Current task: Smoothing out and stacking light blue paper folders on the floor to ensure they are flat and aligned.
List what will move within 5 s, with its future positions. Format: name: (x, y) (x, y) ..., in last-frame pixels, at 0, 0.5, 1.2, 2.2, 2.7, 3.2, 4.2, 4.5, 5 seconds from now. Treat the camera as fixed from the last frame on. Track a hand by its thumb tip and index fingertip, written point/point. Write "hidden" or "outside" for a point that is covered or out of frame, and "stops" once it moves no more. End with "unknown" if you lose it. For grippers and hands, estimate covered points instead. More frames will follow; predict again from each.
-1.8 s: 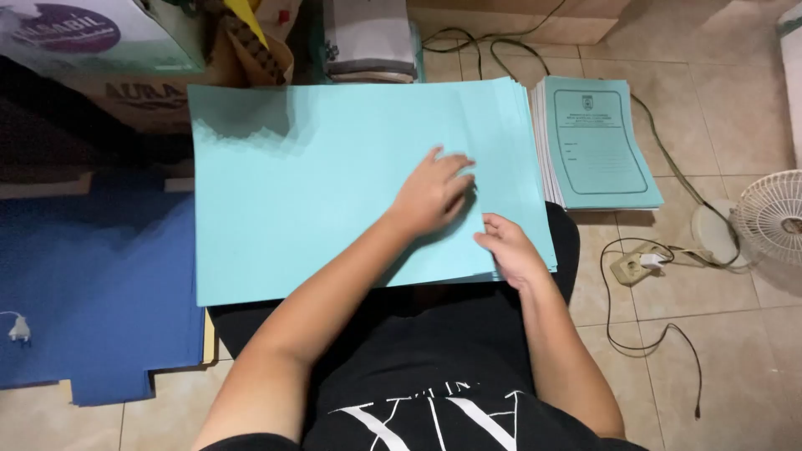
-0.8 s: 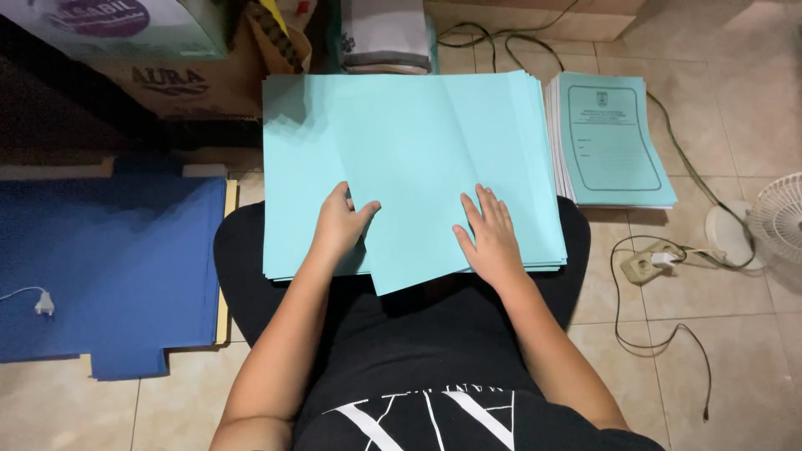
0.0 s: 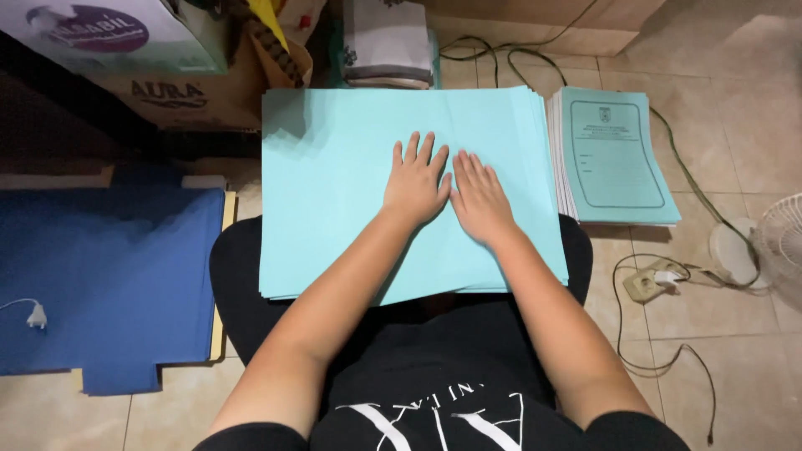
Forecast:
light blue paper folder: (420, 190) (424, 193) (416, 194) (418, 191) (418, 194) (399, 192) (397, 197) (401, 196) (408, 194)
left hand: (449, 177)/(444, 148) (438, 169)/(430, 140) (435, 168)/(424, 138) (432, 164)/(421, 135) (430, 163)/(422, 135) (369, 190)/(351, 160) (377, 141)/(369, 111) (375, 137)/(349, 110) (376, 135)/(346, 109)
right hand: (452, 189)/(456, 159) (457, 211)/(461, 179) (433, 119)/(438, 90) (433, 132)/(438, 103) (443, 168)/(449, 139) (446, 188)/(453, 159) (387, 129)/(378, 104) (427, 133)/(438, 105) (462, 250)/(472, 215)

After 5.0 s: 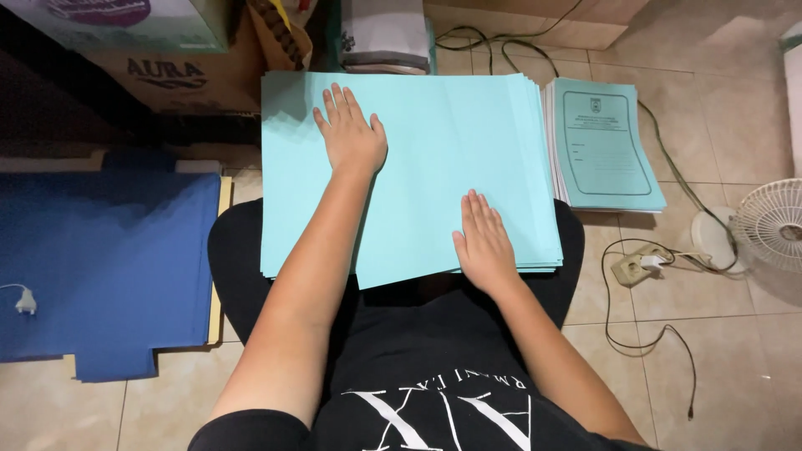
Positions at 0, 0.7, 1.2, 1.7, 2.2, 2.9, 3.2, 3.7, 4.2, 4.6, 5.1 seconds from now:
light blue paper folder: (403, 178) (390, 184) (380, 178) (391, 175) (391, 183) (402, 182) (405, 182) (405, 184) (472, 187) (660, 145) (618, 140)
left hand: (371, 118)/(341, 91) (362, 119)/(347, 94) (379, 239)/(363, 203) (379, 173)/(345, 146) (371, 128)/(348, 95) (369, 121)/(337, 93) (409, 220)/(399, 179) (374, 281)/(393, 270) (515, 210)/(539, 197) (471, 179)/(470, 158) (467, 177)/(465, 157)
right hand: (457, 233)/(468, 199) (386, 114)/(388, 85) (395, 108)/(409, 83) (432, 204)/(448, 172) (382, 145)/(389, 110) (450, 208)/(467, 174) (449, 220)/(465, 188) (434, 252)/(446, 217) (546, 249)/(543, 248) (655, 231)/(658, 226) (623, 198)/(624, 196)

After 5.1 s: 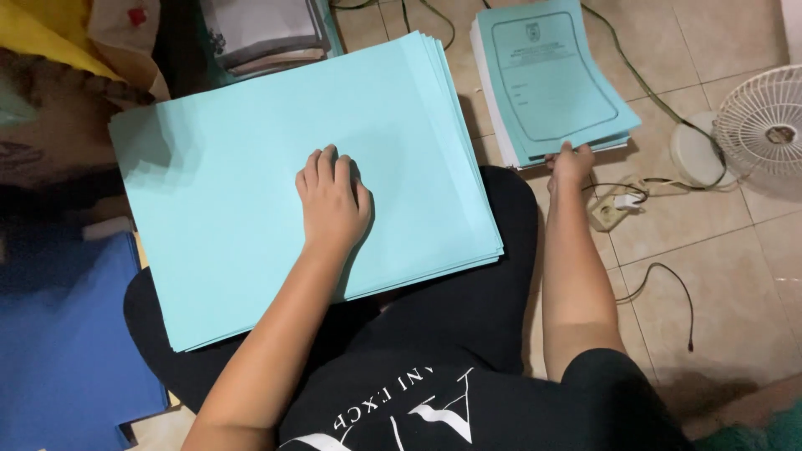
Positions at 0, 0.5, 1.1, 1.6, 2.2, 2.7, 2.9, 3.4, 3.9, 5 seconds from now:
light blue paper folder: (554, 78) (553, 79) (543, 95) stops
light blue paper folder: (307, 185) (307, 185) (307, 185) (316, 185) (293, 189) (284, 192) stops
left hand: (357, 182)/(349, 160) (358, 184)/(350, 163) (358, 193)/(349, 172) (357, 192)/(348, 172) (366, 180)/(352, 149) (394, 188)/(386, 144) (394, 185)/(381, 140) stops
right hand: (572, 142)/(574, 138) (572, 141)/(571, 144) (459, 227)/(483, 202) (468, 221)/(473, 207) (450, 254)/(433, 218) (425, 214)/(404, 181) (423, 209)/(403, 176) (406, 179)/(401, 145) (402, 185)/(401, 150) (402, 180)/(394, 145)

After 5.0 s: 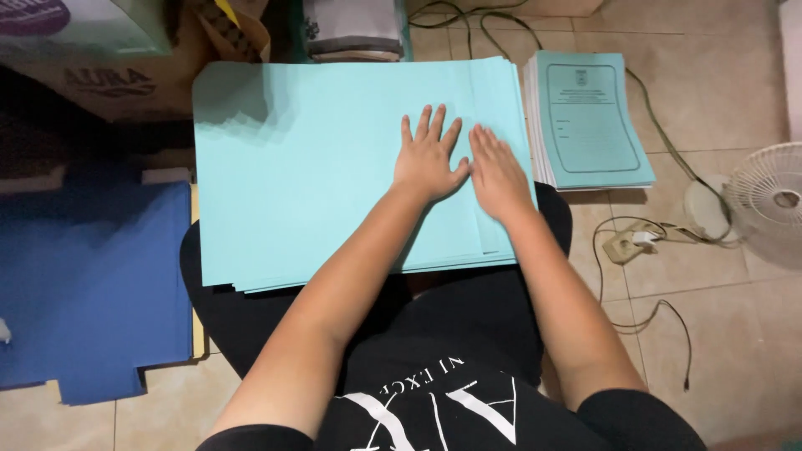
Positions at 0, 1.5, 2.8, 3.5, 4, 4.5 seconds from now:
left hand: (466, 163)/(456, 123) (470, 121)/(462, 84) (474, 174)/(467, 140) (370, 339)/(362, 336) (483, 201)/(483, 163) (471, 210)/(464, 167)
right hand: (475, 163)/(472, 132) (480, 214)/(493, 179) (470, 90)/(469, 65) (482, 191)/(485, 163) (485, 193)/(481, 156) (475, 113)/(464, 83)

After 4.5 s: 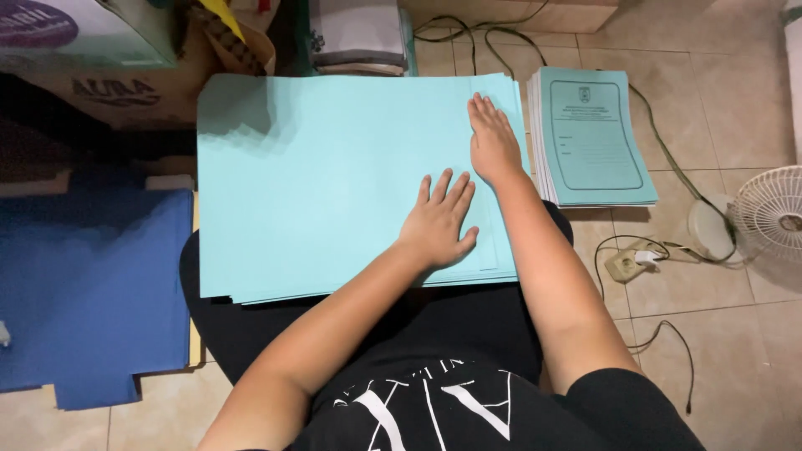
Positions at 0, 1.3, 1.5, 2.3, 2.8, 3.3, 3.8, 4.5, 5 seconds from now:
light blue paper folder: (345, 182) (351, 186) (355, 181) (350, 188) (340, 191) (349, 183) (351, 180) (414, 190) (397, 183)
left hand: (475, 229)/(468, 185) (478, 228)/(469, 182) (481, 217)/(477, 172) (479, 178)/(481, 147) (478, 118)/(473, 90) (478, 236)/(487, 203) (440, 250)/(454, 221) (368, 207)/(369, 206) (392, 205)/(396, 180)
right hand: (480, 131)/(470, 101) (489, 186)/(487, 153) (494, 241)/(495, 209) (496, 249)/(490, 215) (492, 247)/(486, 214) (491, 246)/(487, 218) (485, 223)/(498, 202) (387, 348)/(375, 280) (440, 231)/(449, 197)

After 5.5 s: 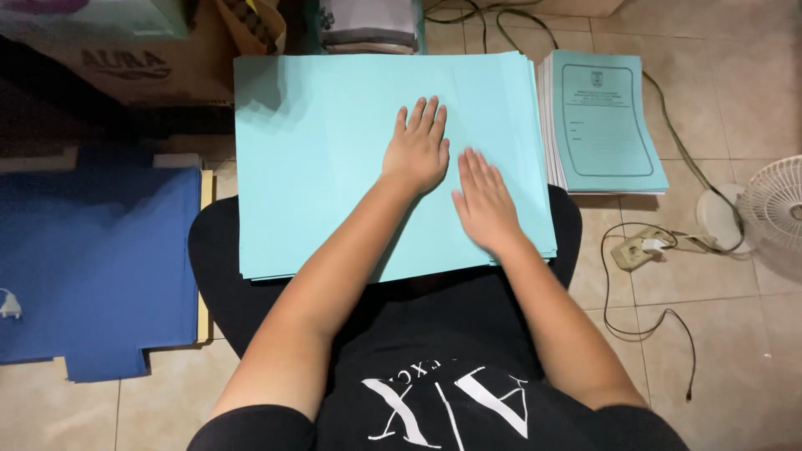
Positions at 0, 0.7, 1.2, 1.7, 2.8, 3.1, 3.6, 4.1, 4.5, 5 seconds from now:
left hand: (446, 141)/(442, 111) (372, 101)/(352, 73) (375, 213)/(352, 175) (392, 116)/(388, 87) (355, 212)/(352, 178) (367, 277)/(370, 254) (379, 284)/(375, 236) (400, 182)/(387, 148) (407, 145)/(380, 109) (401, 91)/(400, 67)
right hand: (455, 192)/(462, 156) (445, 153)/(454, 123) (440, 151)/(451, 119) (414, 124)/(410, 92) (452, 186)/(458, 154) (449, 282)/(463, 229) (450, 254)/(455, 207) (422, 210)/(431, 171) (431, 187)/(453, 147) (425, 93)/(437, 64)

